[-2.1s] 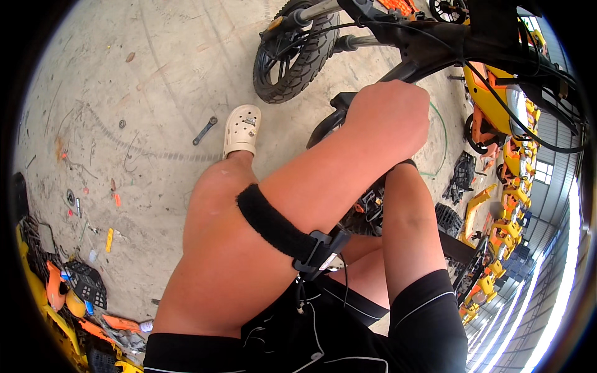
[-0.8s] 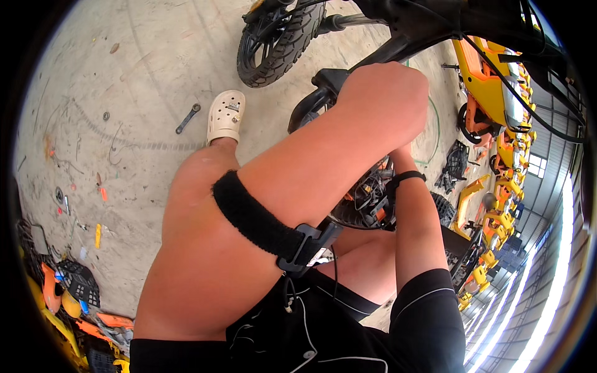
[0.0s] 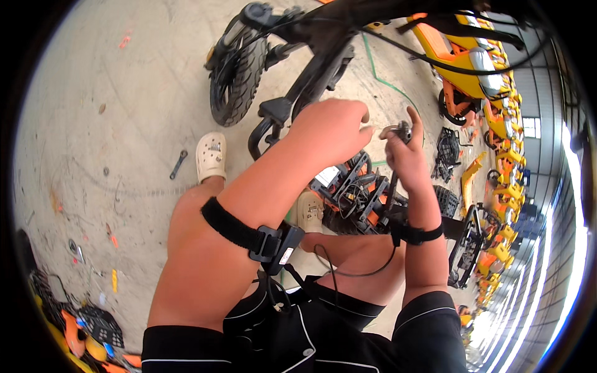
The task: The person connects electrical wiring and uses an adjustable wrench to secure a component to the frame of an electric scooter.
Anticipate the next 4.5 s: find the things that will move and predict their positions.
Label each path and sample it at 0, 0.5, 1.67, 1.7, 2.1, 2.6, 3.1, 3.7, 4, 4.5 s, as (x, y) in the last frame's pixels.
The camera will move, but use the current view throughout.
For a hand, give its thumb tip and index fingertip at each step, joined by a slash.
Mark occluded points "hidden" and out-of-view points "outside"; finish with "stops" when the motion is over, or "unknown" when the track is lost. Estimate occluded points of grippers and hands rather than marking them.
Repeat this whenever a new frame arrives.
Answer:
adjustable wrench with black handle: (400, 149) (363, 150) (375, 150) (381, 150) (375, 152) (376, 155) (373, 159) (367, 161) (373, 164) (368, 164)
small metal hex key: (390, 129) (355, 139) hidden hidden hidden hidden (345, 134) (343, 140) (341, 142) (338, 143)
left hand: (368, 130)/(359, 119) (361, 146)/(356, 134) (362, 142)/(367, 131) (364, 141)/(369, 129) (348, 140)/(361, 128) (342, 139)/(359, 130) (339, 141)/(353, 135) (334, 140)/(351, 138) (333, 139)/(350, 137) (325, 138)/(347, 139)
right hand: (392, 135)/(406, 112) (353, 148)/(359, 119) (393, 142)/(362, 134) (395, 140)/(364, 133) (393, 135)/(366, 136) (388, 154)/(374, 127) (384, 164)/(370, 130) (375, 169)/(366, 129) (378, 176)/(370, 128) (375, 175)/(364, 134)

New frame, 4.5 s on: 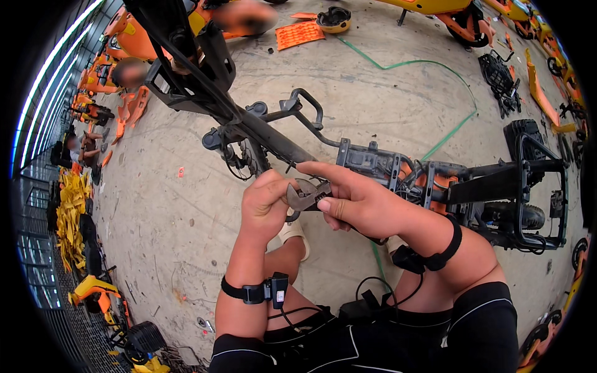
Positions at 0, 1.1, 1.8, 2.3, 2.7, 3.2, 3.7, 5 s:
adjustable wrench with black handle: (315, 196) (311, 193) (314, 192) (314, 192) (314, 190) (313, 188) (313, 188) (336, 192)
small metal hex key: (298, 190) (295, 188) (297, 186) (296, 183) (295, 180) (296, 175) (297, 179) (310, 168)
left hand: (289, 191)/(299, 185) (287, 190)/(296, 182) (288, 190)/(296, 182) (285, 188)/(295, 178) (289, 185)/(296, 174) (295, 182)/(299, 171) (295, 185)/(298, 174) (305, 181)/(309, 165)
right hand: (320, 204)/(303, 173) (315, 192)/(322, 209) (319, 190)/(320, 202) (320, 189)/(319, 199) (319, 186)/(320, 193) (319, 183)/(317, 192) (318, 188)/(319, 193) (327, 179)/(319, 188)

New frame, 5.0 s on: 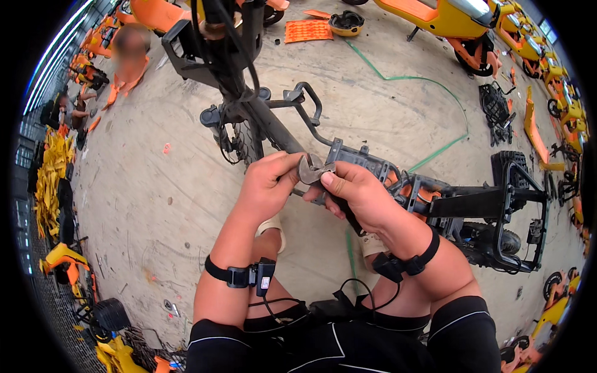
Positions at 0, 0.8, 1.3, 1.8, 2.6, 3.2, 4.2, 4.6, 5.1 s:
adjustable wrench with black handle: (330, 186) (336, 186) (339, 180) (339, 152) (387, 157) (383, 156) (394, 169) (396, 179) hidden
small metal hex key: (307, 159) hidden hidden hidden (374, 146) hidden hidden hidden hidden
left hand: (300, 171)/(307, 157) (307, 172)/(316, 160) (312, 168)/(316, 163) (323, 154)/(319, 158) (307, 131)/(308, 132) (310, 129)/(311, 133) (313, 128)/(314, 132) (311, 130)/(312, 132) (318, 131)/(318, 132)
right hand: (324, 172)/(313, 180) (331, 168)/(318, 164) (337, 165)/(326, 155) (328, 153)/(338, 144) (375, 139)/(384, 148) (371, 136)/(382, 148) (371, 142)/(380, 146) (364, 143)/(385, 141) (367, 142)/(385, 142)

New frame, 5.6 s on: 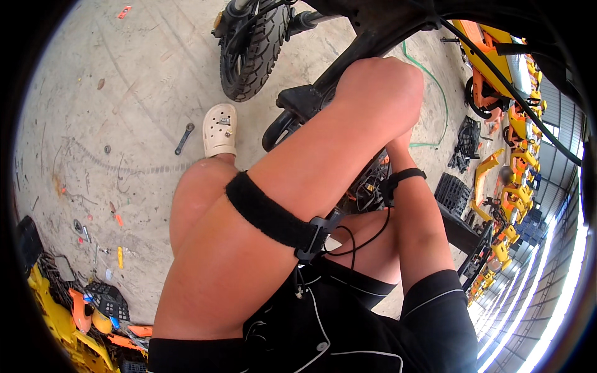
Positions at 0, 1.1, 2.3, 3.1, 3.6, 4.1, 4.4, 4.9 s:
adjustable wrench with black handle: hidden hidden (390, 110) (400, 127) hidden hidden hidden hidden
left hand: (402, 100)/(396, 95) (398, 103)/(394, 96) (393, 74)/(389, 71) (398, 58)/(393, 61) (404, 60)/(399, 65) (417, 67)/(411, 67) (410, 73)/(412, 73) (414, 68)/(408, 69)
right hand: (385, 111)/(395, 117) (385, 112)/(392, 120) (384, 108)/(393, 113) (402, 106)/(397, 120) (396, 107)/(391, 123) (390, 105)/(388, 113) (385, 116)/(387, 108) (401, 110)/(406, 105)

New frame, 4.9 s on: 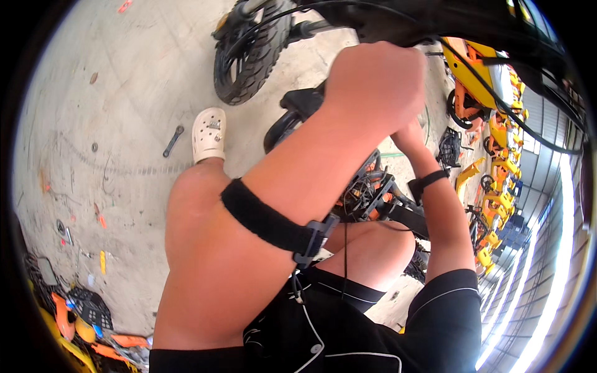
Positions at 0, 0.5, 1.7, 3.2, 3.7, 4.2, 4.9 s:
adjustable wrench with black handle: hidden (381, 172) (382, 131) (386, 137) (379, 133) stops
small metal hex key: hidden (389, 147) (381, 114) (376, 123) (371, 121) stops
left hand: (404, 76)/(399, 76) (394, 138)/(388, 125) (380, 119)/(373, 109) (372, 120)/(365, 113) (371, 118)/(363, 112) stops
right hand: (387, 117)/(392, 113) (407, 133)/(384, 141) (380, 148)/(381, 125) (383, 136)/(378, 147) (376, 134)/(376, 146) (374, 132)/(373, 147) (366, 122)/(360, 130)

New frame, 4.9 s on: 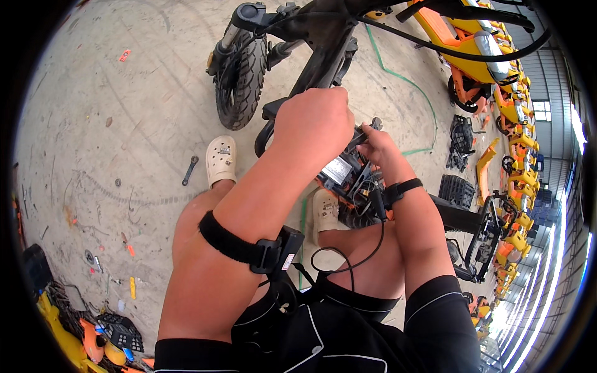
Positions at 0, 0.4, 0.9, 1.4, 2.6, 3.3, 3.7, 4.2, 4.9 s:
adjustable wrench with black handle: (376, 129) (379, 133) (381, 129) (383, 131) (390, 103) (387, 154) stops
left hand: (341, 111)/(335, 109) (344, 113)/(339, 112) (352, 115)/(346, 114) (356, 119)/(351, 116) (363, 103)/(357, 104) stops
right hand: (362, 124)/(358, 134) (370, 136)/(373, 150) (378, 132)/(386, 141) (378, 137)/(385, 137) (393, 109)/(395, 105) (382, 130)/(380, 139) (380, 129)/(379, 138) (382, 131)/(380, 142) (380, 131)/(378, 144)

